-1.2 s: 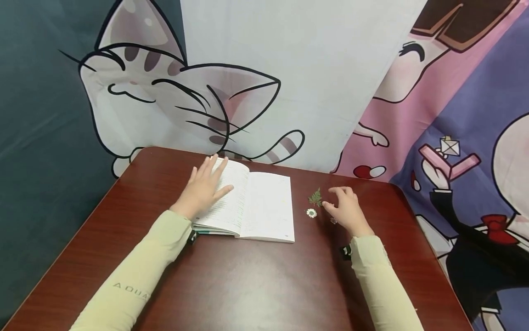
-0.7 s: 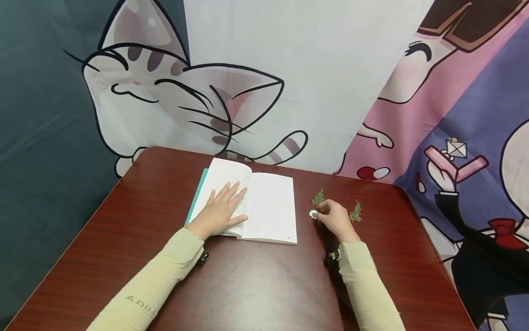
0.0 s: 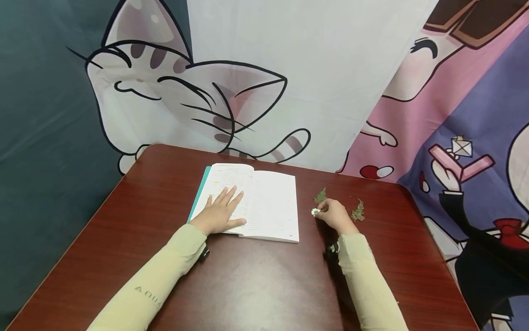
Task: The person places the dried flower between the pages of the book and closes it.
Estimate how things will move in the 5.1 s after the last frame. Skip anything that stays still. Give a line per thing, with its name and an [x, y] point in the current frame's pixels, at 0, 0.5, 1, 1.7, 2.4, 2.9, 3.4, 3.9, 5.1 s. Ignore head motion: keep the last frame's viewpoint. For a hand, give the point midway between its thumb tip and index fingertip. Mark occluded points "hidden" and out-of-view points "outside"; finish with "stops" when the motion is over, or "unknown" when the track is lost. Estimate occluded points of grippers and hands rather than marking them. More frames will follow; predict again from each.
white dried flower: [316, 212] [315, 213] [313, 211] [300, 200] [277, 194] [260, 189] stops
right hand: [318, 214] [318, 215] [316, 212] [300, 205] [276, 196] [259, 190] [257, 192] [258, 192] [283, 191]

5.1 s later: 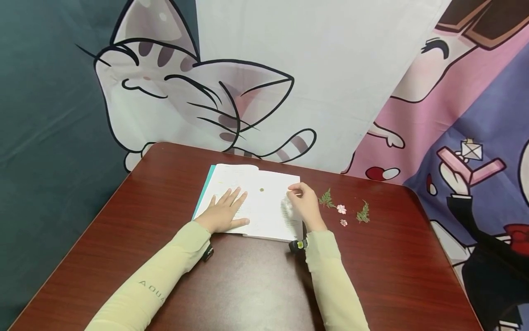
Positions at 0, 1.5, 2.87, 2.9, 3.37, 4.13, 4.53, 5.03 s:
right hand: [288, 191] [298, 203] [304, 195] [305, 195] [298, 192] [269, 196] [256, 190] [251, 192]

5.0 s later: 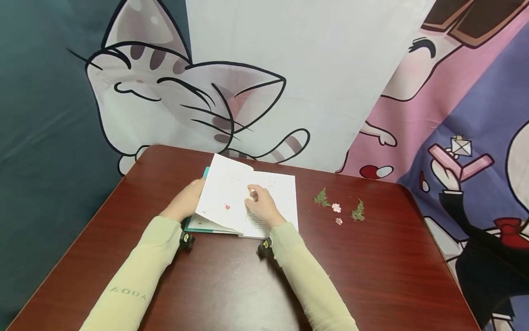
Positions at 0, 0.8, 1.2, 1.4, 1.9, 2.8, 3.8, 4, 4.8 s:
right hand: [246, 193] [245, 194] [244, 195] [244, 196] [257, 197] [313, 187] [322, 200] stops

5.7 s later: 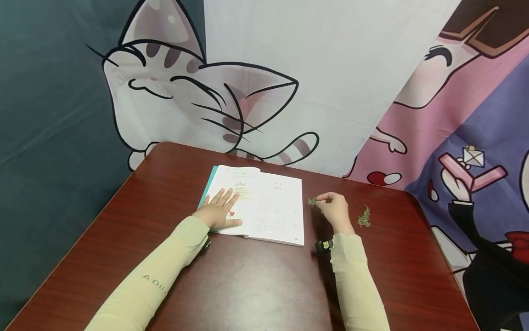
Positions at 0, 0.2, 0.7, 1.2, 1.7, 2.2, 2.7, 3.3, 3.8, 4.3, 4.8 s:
green dried fern leaf: [313, 202] [308, 202] [296, 204] [281, 201] [265, 197] stops
right hand: [318, 201] [313, 200] [300, 200] [282, 196] [268, 193] [265, 194] [270, 195] [291, 195] [303, 202] [301, 206] [300, 206]

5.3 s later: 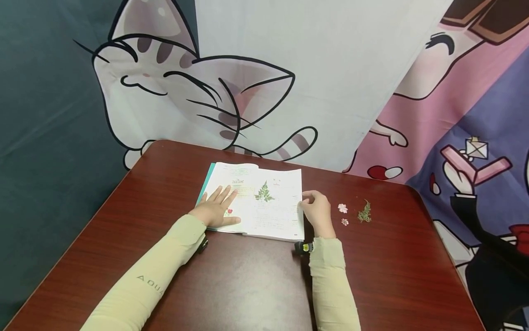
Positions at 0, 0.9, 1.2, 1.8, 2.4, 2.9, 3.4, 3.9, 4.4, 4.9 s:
right hand: [303, 199] [300, 197] [298, 194] [287, 186] [260, 196] [252, 200] [249, 202] stops

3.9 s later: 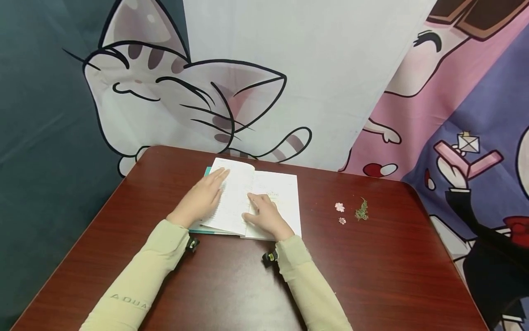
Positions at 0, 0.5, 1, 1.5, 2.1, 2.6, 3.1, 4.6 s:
left hand: [223, 180] [235, 200] [236, 206] stops
right hand: [245, 204] [244, 204] [245, 205] [255, 204] [293, 192] [320, 194] [340, 200] [339, 208]

